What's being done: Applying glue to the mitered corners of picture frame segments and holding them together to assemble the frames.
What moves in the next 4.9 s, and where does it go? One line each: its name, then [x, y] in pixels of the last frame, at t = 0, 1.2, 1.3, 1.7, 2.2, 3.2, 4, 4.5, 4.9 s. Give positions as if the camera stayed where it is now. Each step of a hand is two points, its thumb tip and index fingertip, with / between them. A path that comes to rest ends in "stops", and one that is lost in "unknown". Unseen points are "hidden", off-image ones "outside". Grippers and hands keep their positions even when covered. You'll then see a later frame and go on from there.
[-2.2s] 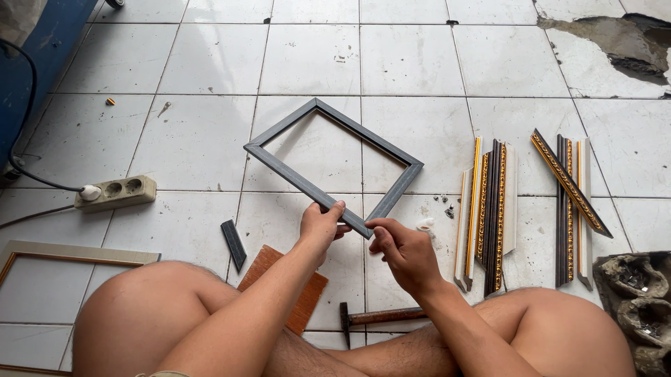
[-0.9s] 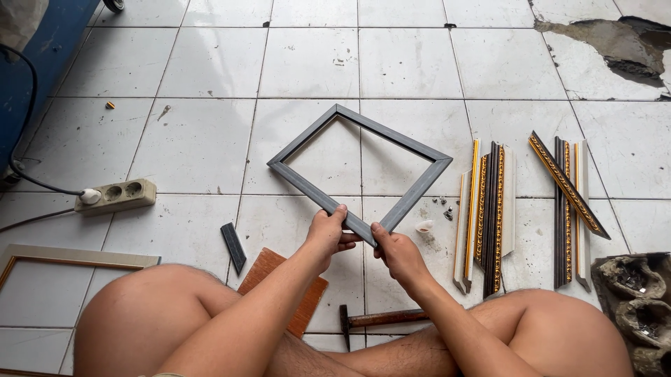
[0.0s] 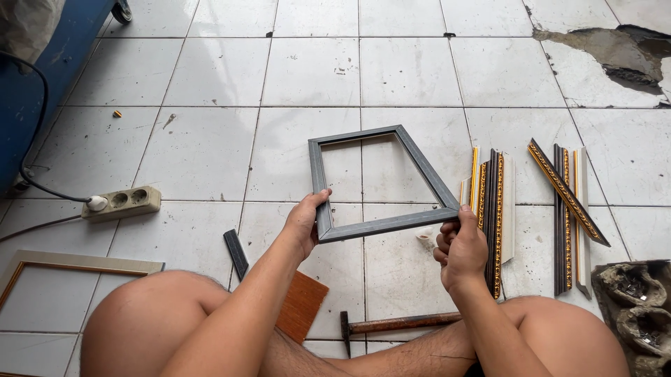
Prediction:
picture frame with gold trim and dark grey back: [380, 182] [358, 176] [353, 169] [380, 138] [371, 146] [353, 156] [423, 154] [404, 144] [408, 123]
left hand: [324, 193]/[326, 191] [364, 206]/[375, 225] [362, 200]/[372, 219] [397, 220]/[393, 192] [367, 204]/[362, 195] [321, 180]/[324, 182] [330, 195]/[345, 195] [372, 207]/[365, 195] [369, 205]/[361, 198]
right hand: [467, 207]/[446, 228] [400, 215]/[389, 238] [389, 220]/[389, 225] [387, 215]/[381, 224] [375, 234]/[370, 230] [393, 221]/[385, 225] [464, 197]/[445, 192] [402, 209]/[396, 214] [398, 210]/[393, 216]

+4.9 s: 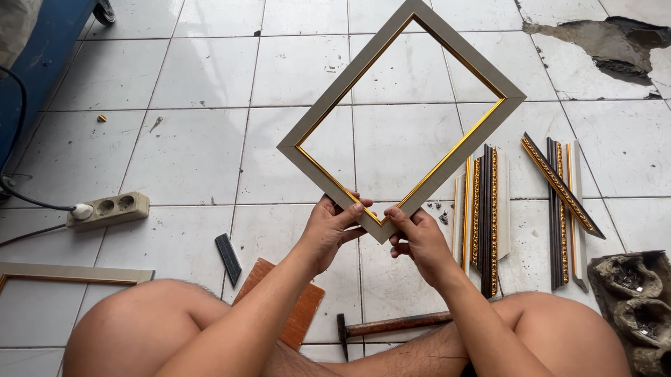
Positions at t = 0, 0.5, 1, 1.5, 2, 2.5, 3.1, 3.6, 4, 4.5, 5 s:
picture frame with gold trim and dark grey back: [399, 120] [415, 113] [481, 161] [477, 219] [476, 235] [453, 272] [445, 271] [434, 271] [428, 271] stops
small white glue bottle: [419, 233] [419, 233] [419, 233] [419, 233] [402, 224] [394, 238] stops
left hand: [361, 205]/[354, 198] [366, 203]/[358, 192] [365, 236]/[367, 189] [345, 231]/[351, 204] [345, 233]/[355, 211] [350, 231]/[370, 219] [354, 239]/[367, 218] stops
right hand: [391, 209]/[386, 215] [390, 213]/[385, 214] [368, 229]/[367, 218] [432, 222]/[429, 212] [394, 229]/[396, 229] [388, 247]/[383, 238] [387, 250]/[383, 241] [382, 248]/[379, 240] [379, 246]/[379, 243] [379, 243]/[382, 250] [379, 243]/[385, 254]

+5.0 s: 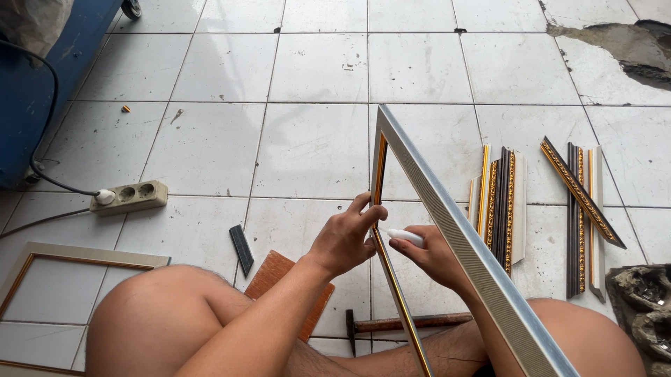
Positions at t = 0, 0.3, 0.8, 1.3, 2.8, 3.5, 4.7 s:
picture frame with gold trim and dark grey back: [442, 272] [444, 272] [455, 262] [467, 246] [443, 141] [440, 145] [444, 139]
small white glue bottle: [406, 238] [405, 238] [420, 225] [425, 237] hidden hidden hidden
left hand: [367, 237]/[381, 218] [367, 237]/[381, 217] [366, 236]/[378, 213] [364, 235]/[374, 210] [377, 206]/[378, 206] [376, 204]/[381, 196] [386, 220]/[385, 241]
right hand: [393, 242]/[398, 253] [394, 242]/[398, 252] [416, 232]/[414, 225] [433, 248]/[419, 224] [430, 217]/[419, 217] [431, 214]/[419, 213] [430, 206]/[418, 203]

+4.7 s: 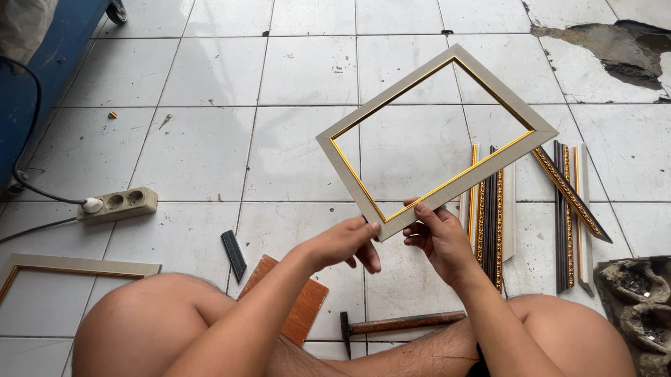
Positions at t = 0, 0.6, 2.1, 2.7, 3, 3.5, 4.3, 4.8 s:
picture frame with gold trim and dark grey back: [433, 139] [479, 120] [318, 167] [320, 167] [321, 167] [322, 168] [321, 171] [319, 176]
small white glue bottle: hidden [414, 239] [404, 238] [396, 240] [397, 240] [398, 240] [401, 245] [430, 232]
left hand: [377, 221]/[377, 242] [377, 242]/[372, 239] [325, 213]/[308, 209] [327, 213]/[311, 208] [327, 213]/[312, 208] [328, 214]/[313, 209] [328, 214]/[314, 210] [326, 211]/[304, 211]
right hand: [420, 206]/[409, 203] [414, 205]/[419, 194] [395, 244]/[399, 250] [386, 245]/[394, 251] [387, 245]/[394, 249] [389, 245]/[396, 253] [394, 250]/[399, 260] [420, 235]/[418, 222]

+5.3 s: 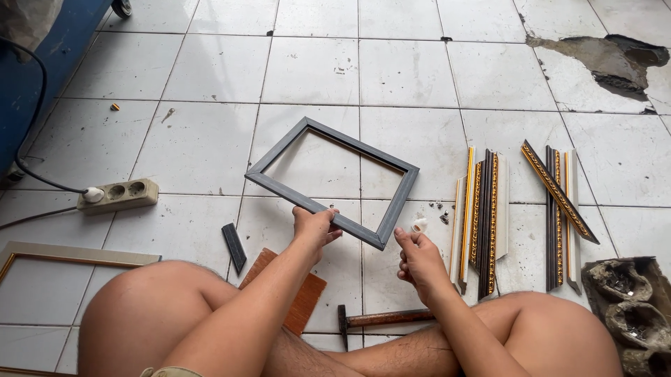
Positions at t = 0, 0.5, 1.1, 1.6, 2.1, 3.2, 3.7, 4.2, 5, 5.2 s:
picture frame with gold trim and dark grey back: [335, 180] [338, 184] [339, 184] [327, 174] [324, 173] [316, 172] [319, 173] [325, 171] [320, 158] [324, 159]
reddish-brown wooden board: [286, 292] [286, 292] [286, 292] [286, 292] [286, 292] [373, 254] [384, 229] [380, 216] [377, 265] [370, 263]
left hand: [330, 215]/[309, 211] [330, 218]/[309, 213] [329, 215]/[308, 211] [319, 201]/[301, 201] [319, 196]/[302, 198] [318, 202]/[295, 193] [304, 203]/[284, 191] [312, 205]/[290, 192] [309, 191]/[287, 183] [321, 198]/[297, 189]
right hand: [397, 230]/[400, 241] [382, 227]/[385, 243] [370, 234]/[376, 251] [406, 227]/[399, 259] [390, 234]/[389, 261] [393, 262]/[405, 248] [394, 236]/[416, 212] [390, 223]/[408, 204] [393, 237]/[389, 234] [396, 236]/[397, 226]

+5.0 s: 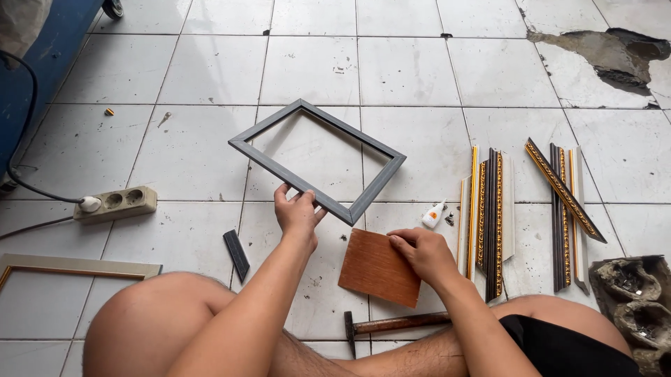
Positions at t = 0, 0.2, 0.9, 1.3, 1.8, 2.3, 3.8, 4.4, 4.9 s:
picture frame with gold trim and dark grey back: [319, 159] [323, 160] [333, 168] [334, 167] [339, 168] [338, 167] [339, 167] [338, 168] [344, 176]
small white glue bottle: [433, 216] [433, 216] [433, 216] [433, 216] [433, 216] [431, 201] [440, 186] stops
reddish-brown wooden board: [381, 267] [373, 266] [374, 257] [374, 253] [385, 258] stops
bunch of gold, black and cream moulding strips: [486, 221] [486, 221] [486, 221] [486, 221] [486, 221] [486, 221] [489, 199] [503, 211] [506, 229]
left hand: [309, 194]/[285, 185] [321, 201]/[296, 192] [365, 261]/[366, 224] [358, 265]/[364, 226] [365, 254]/[369, 228] [364, 250]/[365, 221] [366, 252]/[365, 227] [367, 245]/[366, 224] [381, 202]/[370, 220]
right hand: [396, 238]/[391, 236] [398, 237]/[399, 227] [386, 274]/[393, 238] [390, 271]/[390, 234] [449, 203]/[460, 215] [420, 215]/[432, 224] [448, 198]/[454, 202] [459, 204]/[461, 203] [398, 244]/[400, 235]

